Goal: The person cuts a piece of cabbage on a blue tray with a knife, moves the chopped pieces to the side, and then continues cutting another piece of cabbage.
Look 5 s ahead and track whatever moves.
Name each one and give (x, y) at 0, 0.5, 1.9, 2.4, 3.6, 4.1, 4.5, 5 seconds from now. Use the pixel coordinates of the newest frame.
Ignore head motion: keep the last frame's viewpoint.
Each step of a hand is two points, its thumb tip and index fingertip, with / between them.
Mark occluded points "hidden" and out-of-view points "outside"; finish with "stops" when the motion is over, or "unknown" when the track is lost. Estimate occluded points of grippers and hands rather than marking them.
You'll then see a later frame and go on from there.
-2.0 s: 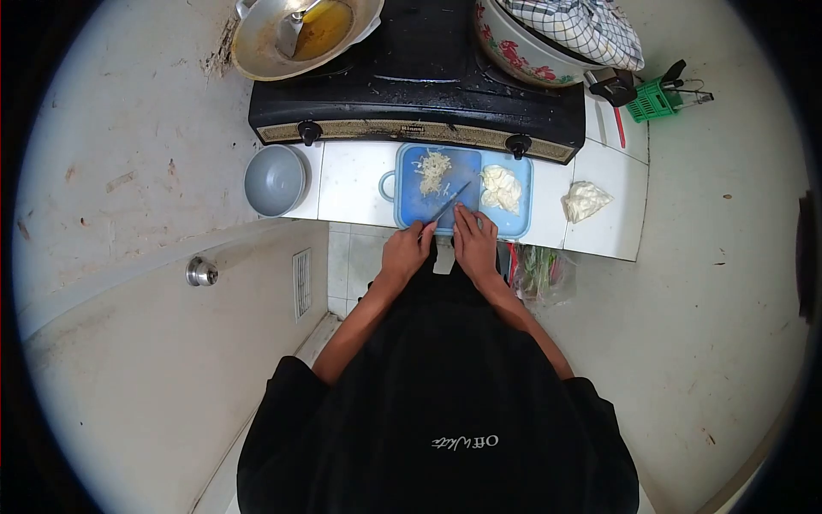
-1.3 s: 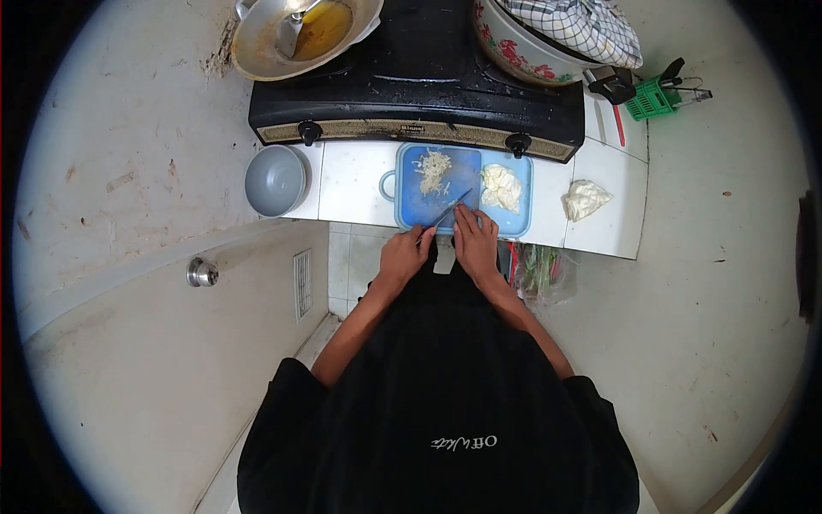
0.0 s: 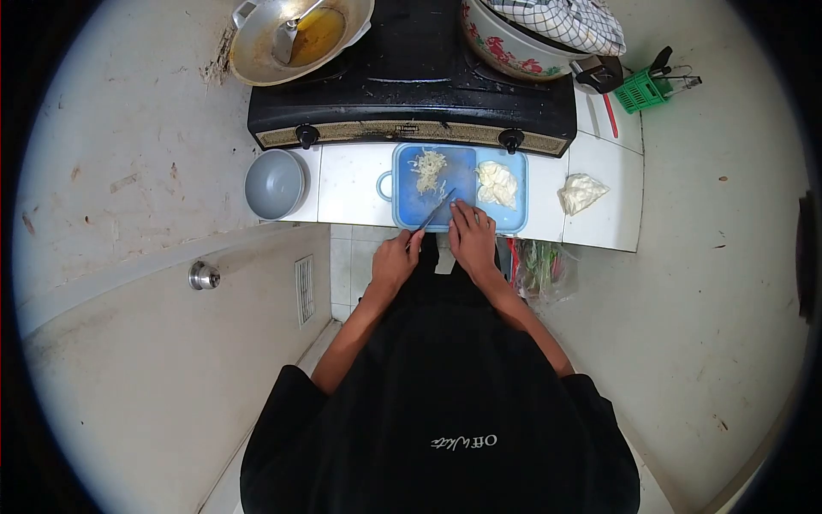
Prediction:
kitchen knife: (432, 216) (435, 216) (430, 194) (430, 196) (422, 197) (422, 195) (422, 196) (447, 202)
white cabbage leaf piece: hidden hidden (490, 193) (486, 193) (459, 190) (455, 200) (458, 193) (455, 190)
left hand: (421, 233)/(411, 242) (424, 231)/(412, 240) (418, 213)/(408, 225) (419, 214)/(409, 227) (411, 214)/(402, 229) (411, 213)/(402, 228) (413, 213)/(405, 228) (438, 223)/(436, 237)
right hand: (453, 224)/(454, 207) (454, 225)/(455, 208) (490, 204)/(494, 195) (486, 191)/(490, 192) (467, 187)/(470, 177) (460, 202)/(461, 200) (461, 195)/(463, 187) (462, 193)/(463, 197)

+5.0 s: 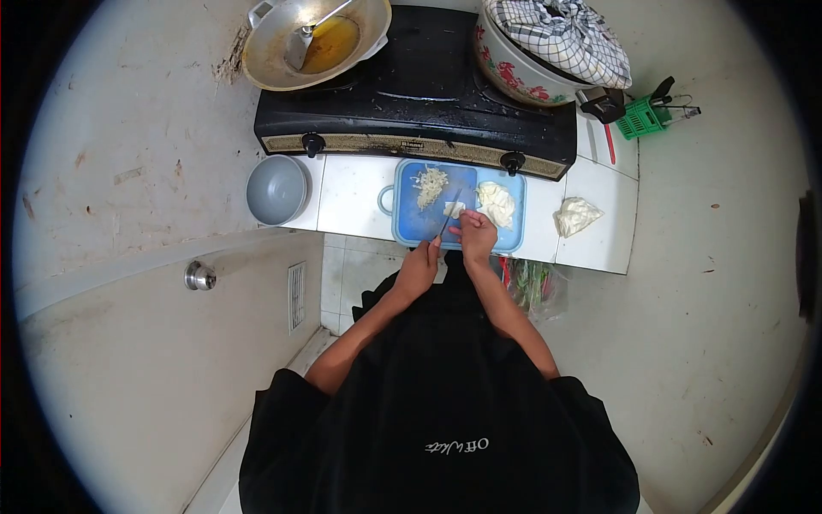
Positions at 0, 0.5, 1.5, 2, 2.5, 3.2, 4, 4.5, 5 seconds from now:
kitchen knife: (447, 220) (448, 224) (445, 222) (425, 231) (422, 229) (429, 222) stops
left hand: (438, 240)/(434, 254) (439, 246)/(432, 254) (433, 243)/(422, 248) (413, 251)/(409, 258) (411, 250)/(407, 260) (420, 246)/(410, 255) stops
right hand: (462, 211)/(462, 215) (460, 214)/(464, 213) (468, 216)/(471, 212) (448, 226)/(446, 214) (444, 218)/(440, 208) stops

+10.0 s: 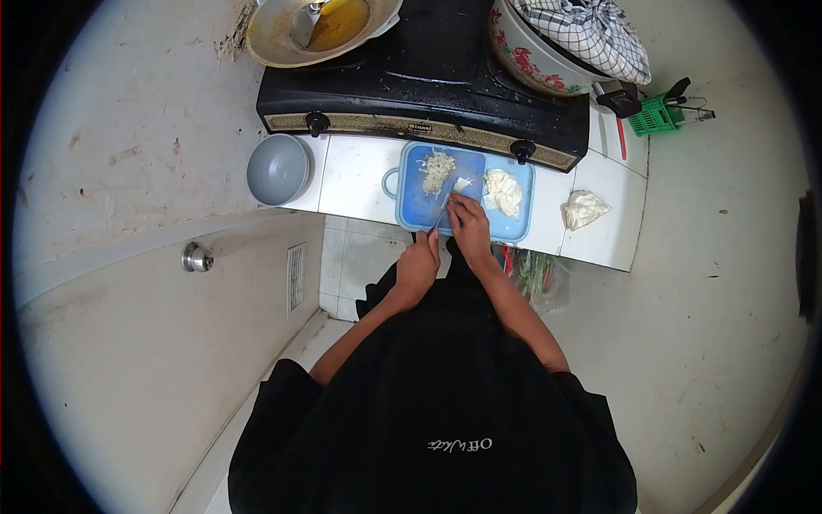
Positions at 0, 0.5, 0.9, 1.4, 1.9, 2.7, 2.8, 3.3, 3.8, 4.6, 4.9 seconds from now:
left hand: (435, 233)/(424, 242) (439, 230)/(426, 238) (429, 227)/(417, 235) (424, 233)/(413, 241) (423, 233)/(414, 243) (423, 228)/(412, 236) (423, 228)/(412, 237) (423, 230)/(413, 239) (425, 218)/(413, 227) (428, 225)/(416, 234) (429, 225)/(417, 233)
right hand: (452, 210)/(450, 201) (451, 210)/(450, 202) (449, 207)/(446, 198) (452, 201)/(448, 196) (453, 201)/(449, 195) (449, 197)/(459, 184) (449, 197)/(458, 185) (450, 198)/(457, 187) stops

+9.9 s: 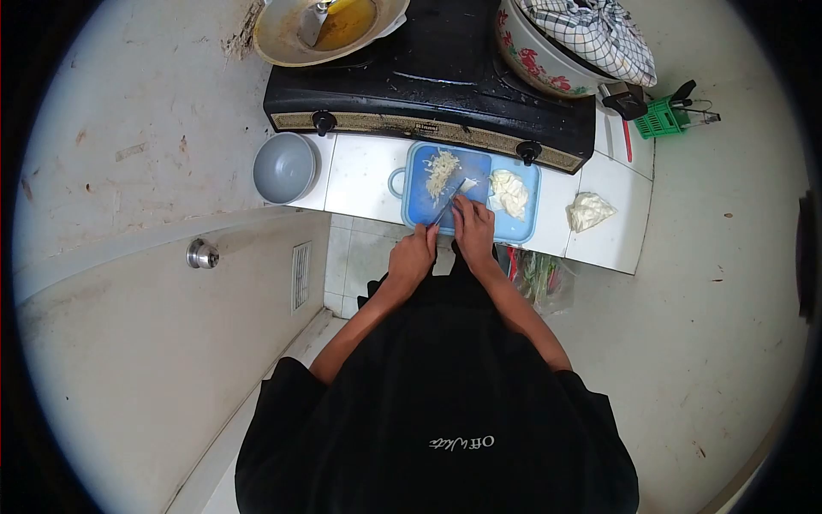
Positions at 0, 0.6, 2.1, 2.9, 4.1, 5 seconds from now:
left hand: (436, 228)/(423, 236) (430, 225)/(419, 231) (425, 239)/(413, 248) (425, 227)/(413, 236) (426, 241)/(412, 250) (428, 243)/(414, 253)

